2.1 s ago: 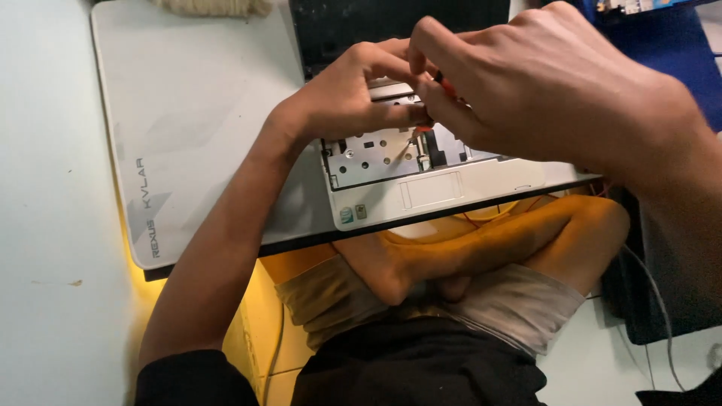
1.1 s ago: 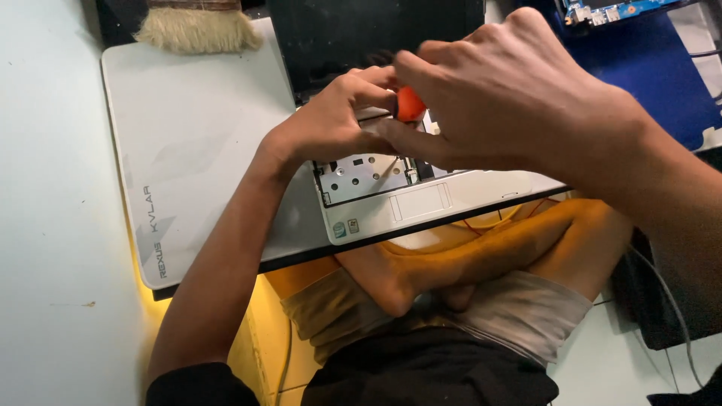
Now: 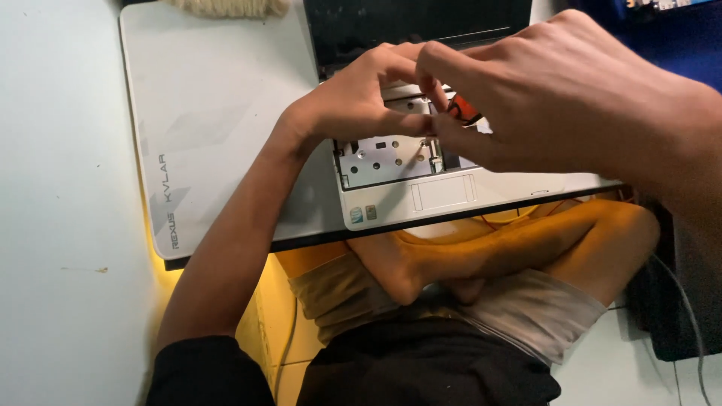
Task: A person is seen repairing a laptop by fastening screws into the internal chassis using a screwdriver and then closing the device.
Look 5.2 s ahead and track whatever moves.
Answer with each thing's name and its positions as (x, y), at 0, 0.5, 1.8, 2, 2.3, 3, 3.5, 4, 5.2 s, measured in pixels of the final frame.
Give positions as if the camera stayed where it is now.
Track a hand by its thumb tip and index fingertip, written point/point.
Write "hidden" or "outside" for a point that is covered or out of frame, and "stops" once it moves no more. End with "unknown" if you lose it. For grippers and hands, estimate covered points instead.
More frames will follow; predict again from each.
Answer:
orange and black screwdriver: (457, 112) (446, 111) (456, 102) (448, 104) (456, 105) (454, 116) (449, 124) (431, 133) (483, 98)
left hand: (434, 131)/(436, 118) (429, 124)/(439, 121) (440, 145)/(444, 123) (441, 141)/(452, 108) (443, 144)/(451, 119) (404, 77)/(440, 71) (403, 78)/(438, 73) (405, 98)/(418, 82) (385, 39)/(380, 54)
right hand: (426, 118)/(446, 71) (436, 76)/(472, 74) (425, 118)/(525, 99) (449, 117)/(484, 65) (431, 113)/(495, 88) (449, 132)/(461, 76) (447, 125)/(460, 100) (437, 136)/(449, 128) (476, 110)/(485, 84)

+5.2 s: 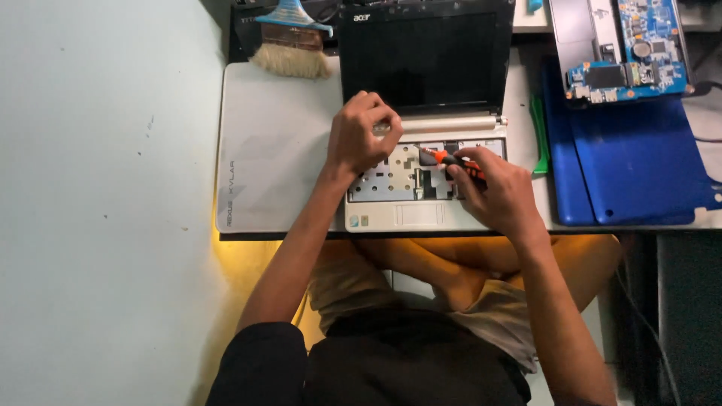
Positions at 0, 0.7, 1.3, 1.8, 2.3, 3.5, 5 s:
white Acer laptop: (426, 126) (426, 126) (426, 127) (415, 125) (403, 123) (372, 122) (427, 172)
orange and black screwdriver: (458, 164) (457, 160) (450, 157) (452, 158) (469, 136) (416, 148) (532, 203)
left hand: (393, 120)/(391, 128) (416, 113)/(406, 116) (404, 53)/(389, 4) unknown
right hand: (453, 171)/(459, 154) (453, 167)/(458, 150) (448, 165)/(455, 155) (451, 163)/(455, 149) (461, 147)/(468, 128) (411, 156)/(412, 145) (502, 198)/(519, 183)

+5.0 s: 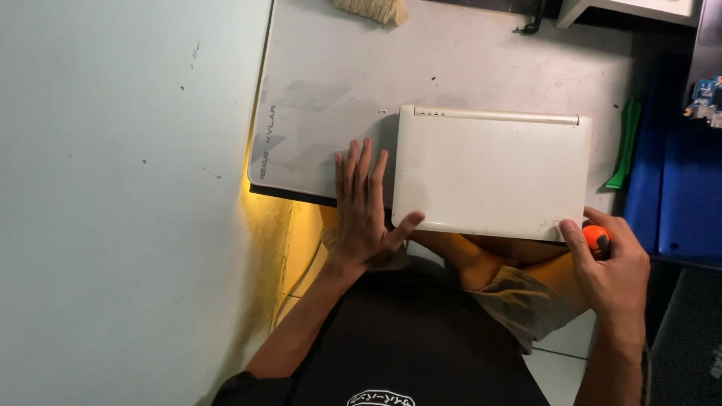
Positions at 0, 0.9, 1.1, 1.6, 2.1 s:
white Acer laptop: (492, 174) (302, 224) (290, 201) (288, 179) (295, 151)
orange and black screwdriver: (594, 239) (422, 143) (416, 86) (464, 71) (495, 57)
left hand: (430, 216)/(399, 164) (287, 288)/(273, 263) (285, 268)/(266, 249) (276, 253)/(275, 235) (305, 245)/(298, 270)
right hand: (563, 224)/(586, 211) (407, 150)/(375, 140) (401, 99)/(373, 80) (447, 75)/(418, 41) (481, 39)/outside

